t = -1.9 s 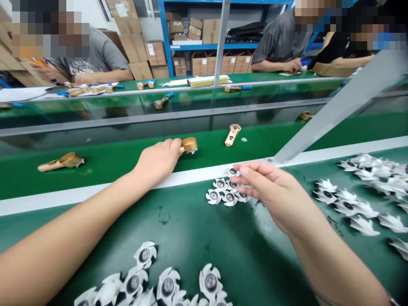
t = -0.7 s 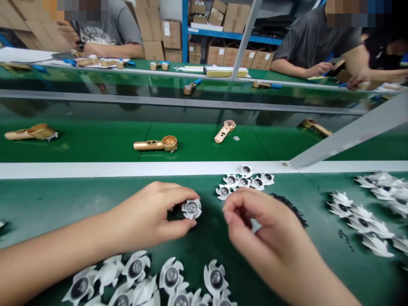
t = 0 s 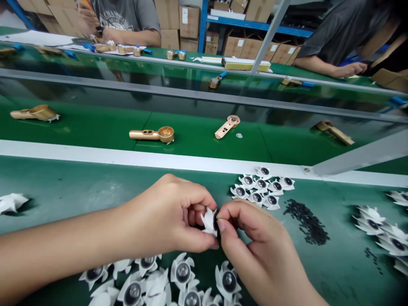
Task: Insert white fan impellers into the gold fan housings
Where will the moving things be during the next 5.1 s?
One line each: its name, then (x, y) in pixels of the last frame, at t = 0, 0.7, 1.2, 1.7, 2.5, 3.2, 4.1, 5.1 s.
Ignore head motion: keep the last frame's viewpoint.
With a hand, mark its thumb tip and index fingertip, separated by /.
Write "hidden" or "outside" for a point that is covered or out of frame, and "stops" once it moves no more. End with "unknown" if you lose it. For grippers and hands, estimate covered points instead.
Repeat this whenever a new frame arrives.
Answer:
gold fan housing: (228, 127) (228, 127) (212, 120) (283, 152) (292, 164) (110, 90) stops
white fan impeller: (210, 222) (263, 206) (293, 177) (328, 168) (296, 181) hidden hidden hidden
white fan impeller: (182, 271) (182, 271) (182, 271) (182, 271) (182, 271) (182, 271) (207, 231) (213, 216)
left hand: (210, 235)/(214, 224) (244, 231)/(252, 195) (215, 127)/(211, 119) (259, 169)/(250, 166) (241, 176)/(247, 174) (203, 259)/(207, 220) (204, 245)/(214, 231) (220, 239)/(210, 216)
right hand: (224, 222)/(223, 234) (261, 211)/(251, 194) (285, 182)/(271, 167) (290, 187)/(301, 173) (284, 183)/(287, 171) (320, 224)/(311, 222) (304, 217)/(301, 224) (226, 218)/(219, 223)

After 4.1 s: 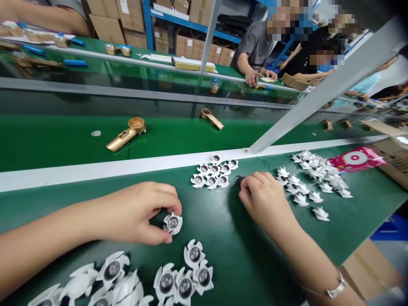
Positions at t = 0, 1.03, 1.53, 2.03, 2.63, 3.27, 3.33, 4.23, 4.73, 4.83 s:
gold fan housing: (212, 118) (212, 118) (212, 118) (188, 115) (198, 153) (205, 162) (206, 163) (209, 163) (213, 163) (216, 166)
white fan impeller: (173, 223) (175, 208) (178, 191) (220, 172) (214, 176) (215, 176) (215, 176) (215, 178) (216, 182) (217, 186)
left hand: (168, 235)/(177, 220) (178, 224)/(170, 208) (186, 209)/(181, 185) (195, 103)/(191, 108) (193, 159)/(180, 175) (180, 172)/(196, 157) (180, 173)/(197, 156) (184, 177)/(195, 179) (181, 179)/(202, 158) (182, 183)/(203, 161)
right hand: (244, 187)/(243, 193) (184, 206)/(177, 211) (192, 200)/(194, 172) (230, 166)/(222, 163) (215, 187)/(221, 171) (208, 188)/(222, 177) (209, 187)/(222, 177) (216, 183)/(229, 184) (223, 180)/(228, 179) (223, 178)/(228, 176)

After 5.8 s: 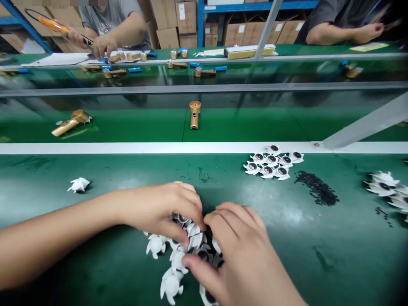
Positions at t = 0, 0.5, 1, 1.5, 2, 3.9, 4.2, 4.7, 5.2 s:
white fan impeller: hidden (222, 194) (259, 194) (255, 201) (253, 196) (243, 156) stops
white fan impeller: hidden (245, 207) (268, 223) (268, 223) (268, 223) (268, 223) (268, 223) hidden hidden
white fan impeller: hidden hidden hidden hidden hidden (221, 187) (234, 189) (231, 185) (234, 185)
left hand: (188, 250)/(199, 241) (220, 203)/(224, 192) (252, 199)/(266, 194) (255, 206)/(263, 200) (246, 196)/(251, 189) (227, 191)/(235, 185) (231, 193)/(241, 184) (229, 189)/(233, 185) (230, 187)/(239, 185)
right hand: (197, 245)/(206, 233) (253, 218)/(246, 208) (323, 189)/(314, 187) (306, 181)/(309, 188) (265, 198)/(259, 202) (300, 180)/(302, 188) (272, 180)/(269, 184) (237, 183)/(236, 188) (243, 195)/(234, 194)

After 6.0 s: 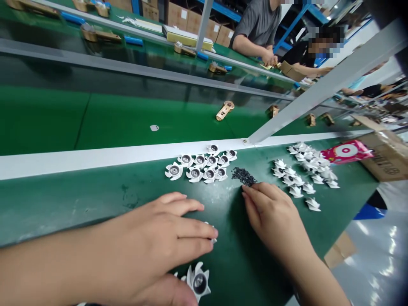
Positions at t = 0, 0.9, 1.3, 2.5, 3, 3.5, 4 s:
gold fan housing: (225, 110) (225, 110) (225, 110) (225, 110) (225, 110) (225, 110) (178, 112)
white fan impeller: (210, 234) (191, 224) (181, 220) (185, 219) (185, 218) (217, 159) (227, 164)
right hand: (247, 196)/(241, 191) (245, 217)/(252, 190) (253, 199)/(248, 198) (194, 229)/(184, 231) (219, 213)/(211, 199) (222, 159)/(211, 157) (227, 167)/(228, 155)

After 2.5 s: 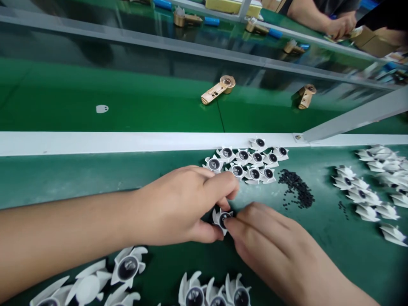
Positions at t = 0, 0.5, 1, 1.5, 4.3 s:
gold fan housing: (218, 89) (218, 89) (218, 89) (231, 93) outside
white fan impeller: (223, 220) (228, 222) (311, 161) (324, 167) hidden
left hand: (219, 227)/(226, 204) (223, 234)/(231, 208) (243, 91)/(220, 60) (219, 118)/(207, 110) (158, 276)/(175, 215)
right hand: (241, 239)/(227, 235) (271, 224)/(264, 207) (324, 164)/(289, 157) (321, 176)/(309, 155) unknown

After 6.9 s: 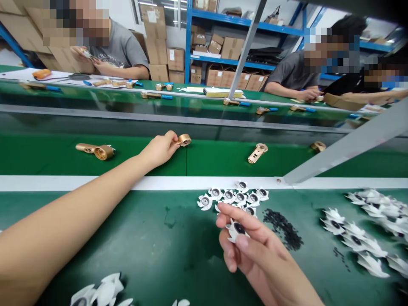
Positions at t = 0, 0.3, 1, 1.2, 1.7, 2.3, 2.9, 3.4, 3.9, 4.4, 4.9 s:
gold fan housing: (182, 140) (213, 171) (240, 223) (241, 225) (240, 228) (250, 237) (238, 217) (176, 181) (123, 150) stops
white fan impeller: (237, 230) (234, 233) (244, 248) (242, 251) (240, 251) (251, 260) (246, 232) (188, 188) (137, 149) stops
white fan impeller: hidden hidden hidden hidden hidden hidden hidden hidden outside (188, 243) (188, 242)
left hand: (182, 147)/(179, 143) (209, 183)/(207, 176) (218, 223)/(236, 207) (221, 227)/(237, 209) (215, 226)/(233, 213) (215, 234)/(235, 218) (227, 240)/(229, 241) unknown
right hand: (241, 235)/(224, 210) (223, 236)/(226, 206) (231, 244)/(256, 185) (228, 244)/(256, 187) (232, 249)/(255, 186) (237, 261)/(251, 190) (246, 238)/(270, 185) (302, 248)/(294, 247) (282, 251)/(277, 250) (199, 252)/(194, 260) (193, 244)/(191, 250)

